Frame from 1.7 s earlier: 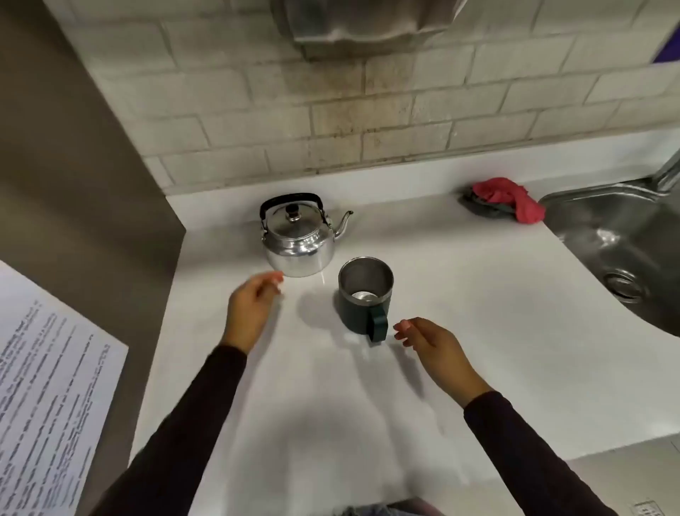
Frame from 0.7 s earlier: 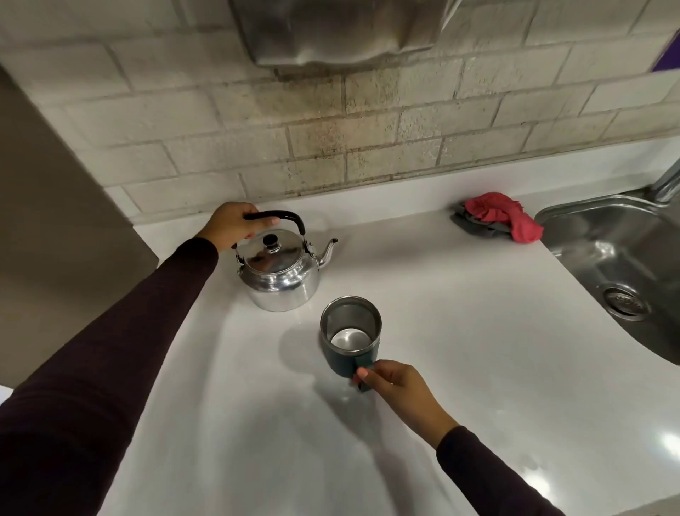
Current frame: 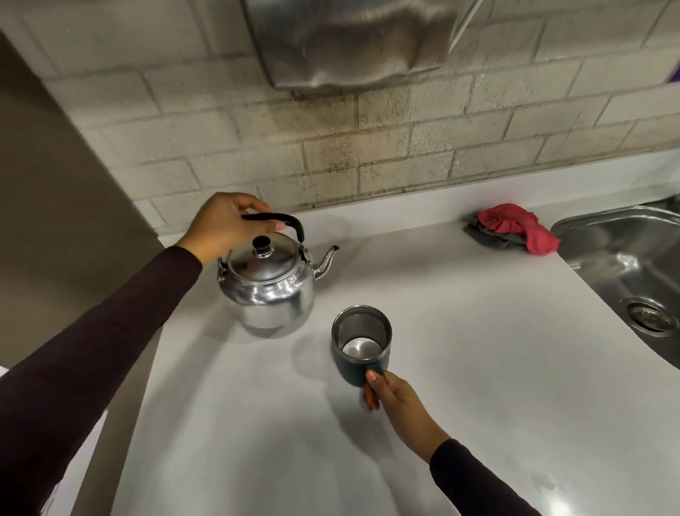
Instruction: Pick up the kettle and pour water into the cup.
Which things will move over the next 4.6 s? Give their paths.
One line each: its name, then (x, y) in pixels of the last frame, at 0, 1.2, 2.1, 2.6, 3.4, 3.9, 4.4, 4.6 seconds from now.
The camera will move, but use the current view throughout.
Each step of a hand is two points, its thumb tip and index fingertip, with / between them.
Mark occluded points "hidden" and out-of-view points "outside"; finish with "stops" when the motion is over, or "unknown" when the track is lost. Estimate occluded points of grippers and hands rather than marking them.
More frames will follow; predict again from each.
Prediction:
silver kettle with black handle: (268, 285) (228, 383) (221, 378) (224, 373) (214, 377) (205, 377) (201, 381) (204, 383)
left hand: (285, 225)/(275, 220) (287, 301)/(295, 284) (284, 298)/(292, 284) (286, 293)/(294, 278) (283, 295)/(292, 283) (280, 297)/(287, 281) (276, 299)/(283, 288) (270, 300)/(279, 287)

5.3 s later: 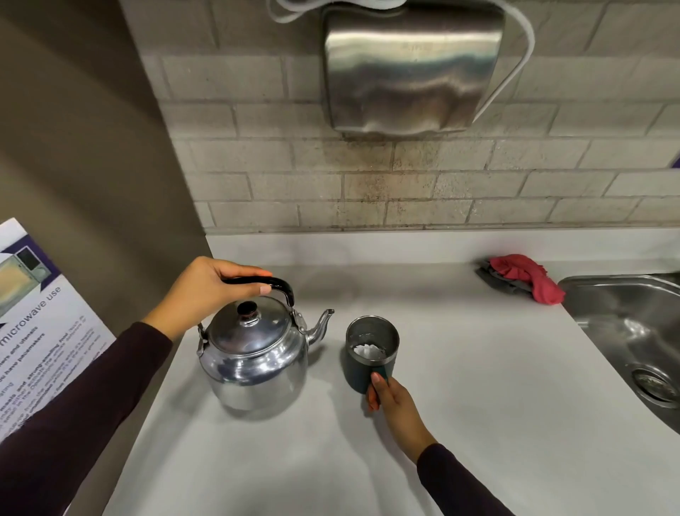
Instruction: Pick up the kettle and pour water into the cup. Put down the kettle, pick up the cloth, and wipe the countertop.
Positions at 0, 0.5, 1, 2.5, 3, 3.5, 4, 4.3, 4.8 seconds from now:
silver kettle with black handle: (254, 355) (279, 311) (306, 284) (312, 282) stops
red cloth: (524, 271) (524, 271) (524, 271) (524, 271) (524, 271) (524, 271) (521, 271) (547, 261) (530, 395)
left hand: (270, 290)/(273, 273) (298, 251)/(295, 244) (325, 243)/(325, 234) (307, 335)/(319, 331) (403, 436)/(420, 436) (516, 395)/(541, 391) (514, 386)/(539, 378) (498, 389)/(518, 381) (417, 414)/(435, 411)
right hand: (373, 373)/(376, 402) (374, 375)/(375, 402) (375, 376)/(375, 403) (387, 384)/(377, 393) (464, 409)/(452, 412) (571, 331)/(562, 333) (541, 269)/(539, 269) (584, 241)/(576, 242) (538, 305)/(539, 297)

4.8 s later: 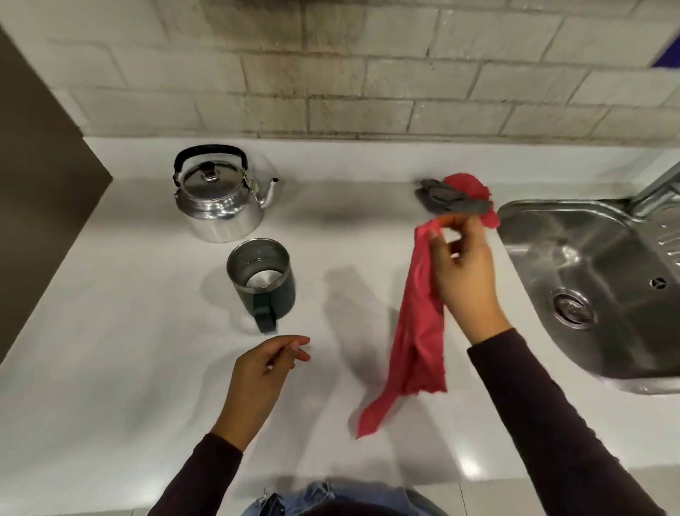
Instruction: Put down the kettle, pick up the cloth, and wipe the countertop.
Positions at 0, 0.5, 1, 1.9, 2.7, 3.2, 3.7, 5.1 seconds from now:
dark green metal mug: (261, 280) (257, 277) (260, 279) (164, 277) (91, 284) (197, 278) (229, 274) (264, 273)
red cloth: (419, 325) (374, 344) (363, 285) (334, 296) (200, 368) (341, 321) (358, 340) (478, 198)
left hand: (293, 344)/(309, 341) (263, 297)/(278, 314) (267, 298)/(257, 331) (173, 298)/(156, 339) (109, 313)/(92, 361) (210, 301)/(189, 336) (243, 295)/(226, 322) (374, 305)/(386, 325)
right hand: (435, 229)/(437, 220) (349, 354)/(367, 318) (352, 283)/(350, 257) (332, 299)/(308, 276) (185, 370)/(154, 372) (346, 334)/(316, 318) (356, 300)/(343, 287) (501, 153)/(499, 157)

